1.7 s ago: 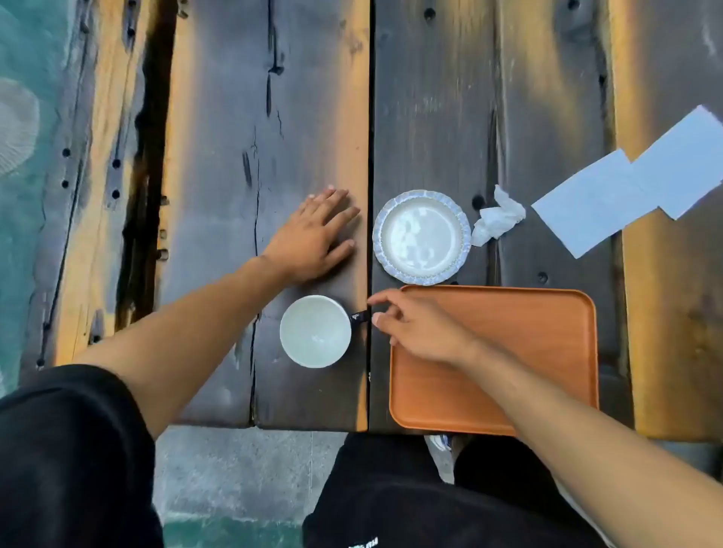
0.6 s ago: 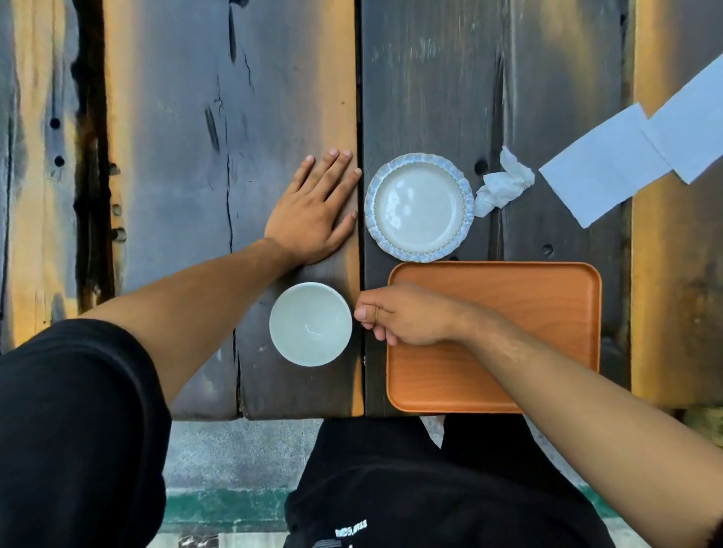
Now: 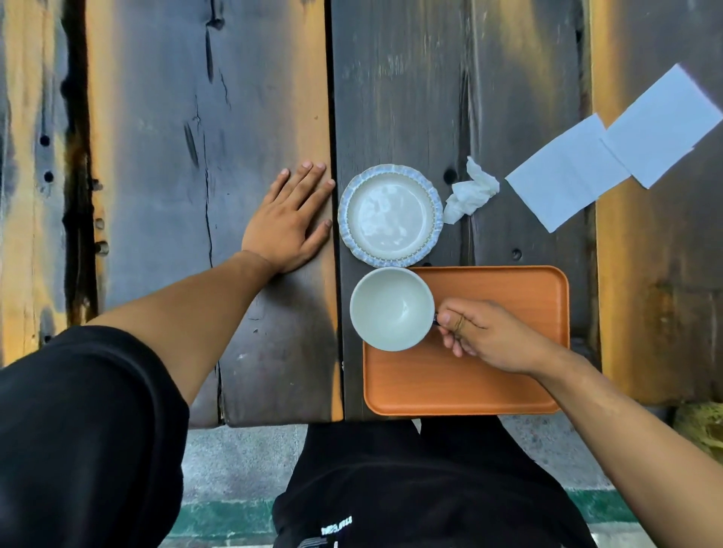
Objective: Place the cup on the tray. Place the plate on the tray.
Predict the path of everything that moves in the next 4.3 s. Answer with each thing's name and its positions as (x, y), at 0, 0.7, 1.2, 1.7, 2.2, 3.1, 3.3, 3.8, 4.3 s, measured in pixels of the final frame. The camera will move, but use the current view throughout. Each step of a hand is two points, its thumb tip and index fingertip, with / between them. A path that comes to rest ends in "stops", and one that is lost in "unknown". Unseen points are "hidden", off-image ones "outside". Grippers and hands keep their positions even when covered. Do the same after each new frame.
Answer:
small blue-rimmed plate: (390, 216) (390, 216) (390, 216) (390, 216) (390, 216) (391, 162) (404, 171) (440, 261) (445, 389)
left hand: (325, 216)/(325, 177) (323, 215)/(325, 175) (322, 215)/(324, 176) (323, 215)/(324, 176) (323, 215)/(325, 177) (323, 218)/(325, 175) (325, 217)/(325, 177) (325, 261)/(310, 226) (330, 287)/(308, 253)
right hand: (437, 313)/(445, 335) (437, 302)/(448, 321) (437, 301)/(440, 318) (455, 238)/(448, 243) (430, 226)/(433, 232) (439, 179)/(445, 179) (458, 190)/(458, 192) (500, 279)/(494, 276) (497, 380)/(493, 377)

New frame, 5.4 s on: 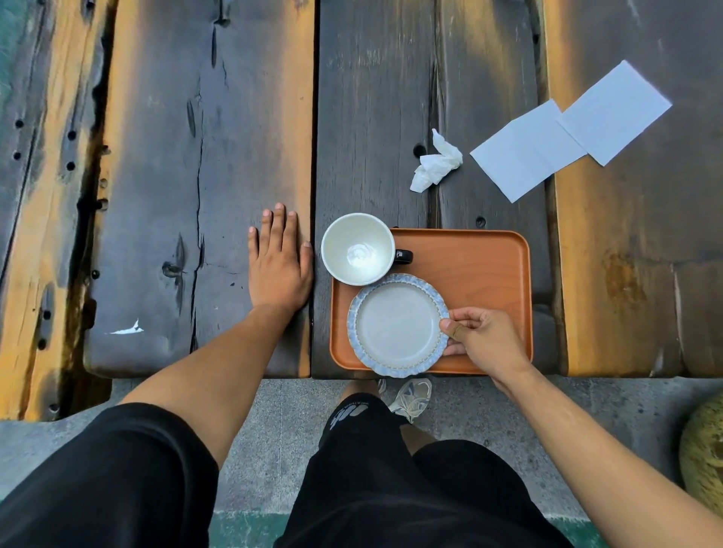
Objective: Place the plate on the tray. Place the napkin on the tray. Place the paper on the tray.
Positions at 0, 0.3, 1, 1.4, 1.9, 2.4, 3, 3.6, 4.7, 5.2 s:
crumpled white napkin: (436, 164) (436, 164) (436, 164) (436, 164) (436, 164) (434, 166) (443, 173) (433, 250) (424, 257) (424, 257)
left hand: (301, 243)/(286, 214) (301, 243)/(286, 214) (302, 243)/(286, 214) (304, 243)/(288, 217) (367, 165)/(366, 134) (399, 163)/(402, 127) (396, 159)/(402, 127) (396, 160)/(403, 127) (399, 157)/(401, 130) (455, 148)/(457, 118)
right hand: (441, 325)/(441, 321) (435, 326)/(436, 321) (430, 329)/(433, 325) (449, 307)/(445, 310) (471, 198)/(475, 188) (426, 180)/(444, 144) (446, 181)/(450, 169) (433, 257)/(434, 238) (473, 233)/(481, 218) (548, 178)/(562, 165)

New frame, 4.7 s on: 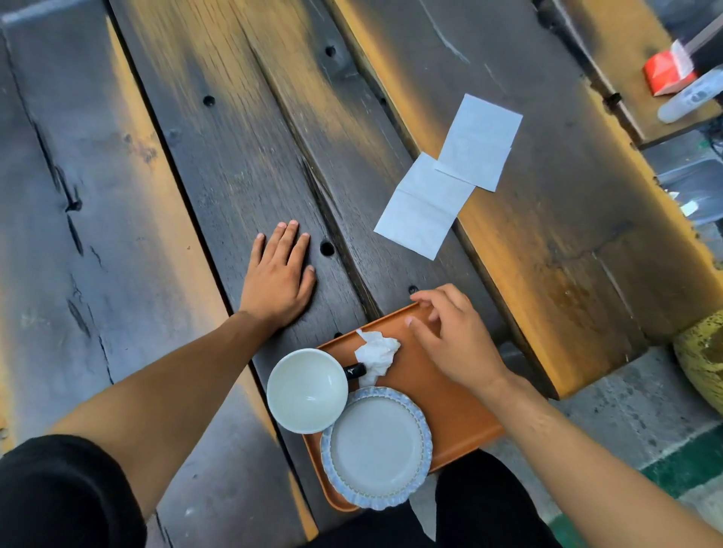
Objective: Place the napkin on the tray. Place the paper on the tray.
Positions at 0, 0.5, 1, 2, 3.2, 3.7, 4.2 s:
white paper napkin sheet: (424, 206) (424, 206) (420, 203) (441, 289) (455, 394) (455, 394) (461, 390)
left hand: (309, 265)/(299, 235) (357, 233)/(346, 202) stops
right hand: (410, 317)/(411, 297) (452, 227)/(459, 208) (434, 212)/(438, 198) (454, 288)/(452, 285) (461, 381)/(463, 366) (458, 385)/(459, 362) (474, 246)/(475, 237)

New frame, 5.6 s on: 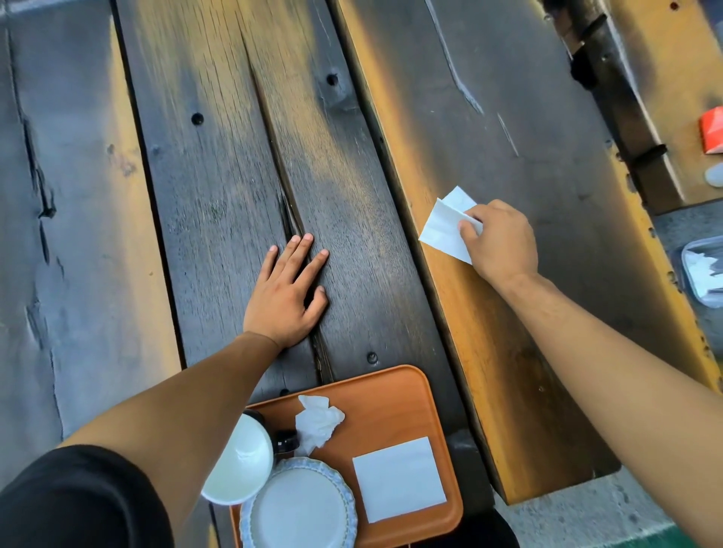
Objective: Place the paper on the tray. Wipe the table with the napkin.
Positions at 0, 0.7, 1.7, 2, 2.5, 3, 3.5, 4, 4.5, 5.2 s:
white paper napkin sheet: (453, 225) (410, 369) (387, 491) (386, 489) (391, 481) (392, 481) (389, 483) (391, 490) (441, 472) (558, 427)
left hand: (319, 285)/(320, 248) (320, 285)/(321, 248) (319, 285)/(318, 247) (319, 285)/(319, 247) (318, 285)/(319, 247) (319, 285)/(320, 248) (319, 285)/(319, 248) (323, 285)/(320, 246) (395, 297)/(391, 250) (481, 312)/(490, 276)
right hand: (469, 218)/(469, 218) (423, 369)/(416, 364) (388, 470)/(383, 452) (390, 463)/(384, 445) (411, 456)/(404, 433) (410, 453)/(405, 435) (401, 453)/(398, 442) (402, 463)/(402, 458) (469, 458)/(467, 454) (578, 429)/(585, 415)

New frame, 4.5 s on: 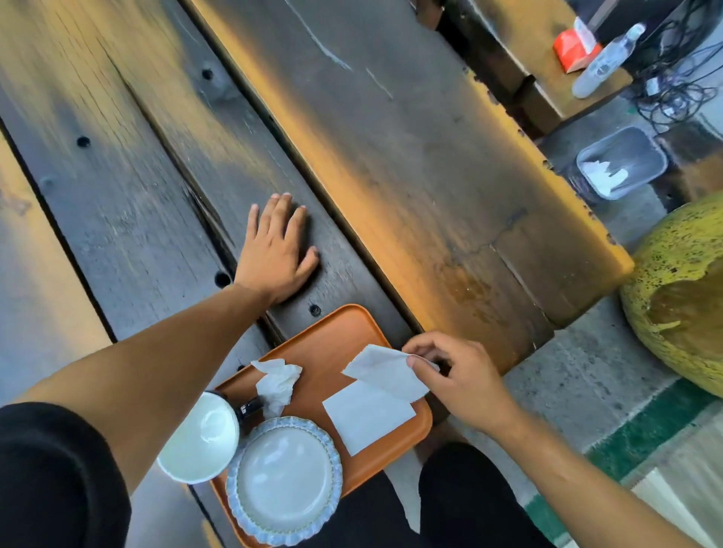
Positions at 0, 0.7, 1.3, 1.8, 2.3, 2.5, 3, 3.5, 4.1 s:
white paper napkin sheet: (390, 372) (488, 315) (474, 309) (498, 322) (460, 266) (443, 251) (445, 297) (513, 316) (473, 249)
left hand: (319, 248)/(306, 210) (401, 240)/(401, 208) stops
right hand: (414, 356)/(410, 352) (509, 312)/(511, 298) (481, 317)/(484, 303) (511, 318)/(505, 297) (472, 267)/(466, 244) (452, 259)/(444, 236) (457, 299)/(445, 306) (513, 326)/(501, 301) (478, 248)/(474, 243)

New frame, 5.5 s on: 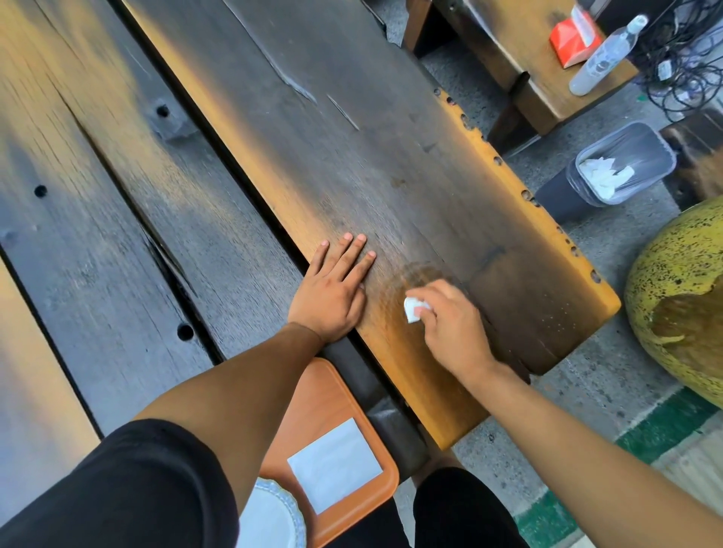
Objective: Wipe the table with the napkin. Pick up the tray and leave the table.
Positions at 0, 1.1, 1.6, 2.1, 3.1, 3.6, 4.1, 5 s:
white paper napkin sheet: (416, 308) (431, 407) (458, 292) (468, 411) (419, 436) (392, 392) (310, 393) (296, 411)
left hand: (361, 283)/(367, 250) (361, 284)/(367, 248) (360, 284)/(368, 248) (360, 284)/(367, 249) (362, 284)/(368, 249) (361, 287)/(365, 251) (322, 307)/(335, 273) (165, 361)/(173, 330)
right hand: (427, 309)/(411, 298) (453, 422)/(429, 411) (474, 298)/(462, 291) (473, 428)/(461, 416) (431, 441)/(417, 433) (402, 406)/(388, 394) (317, 403)/(307, 393) (350, 370)/(346, 340)

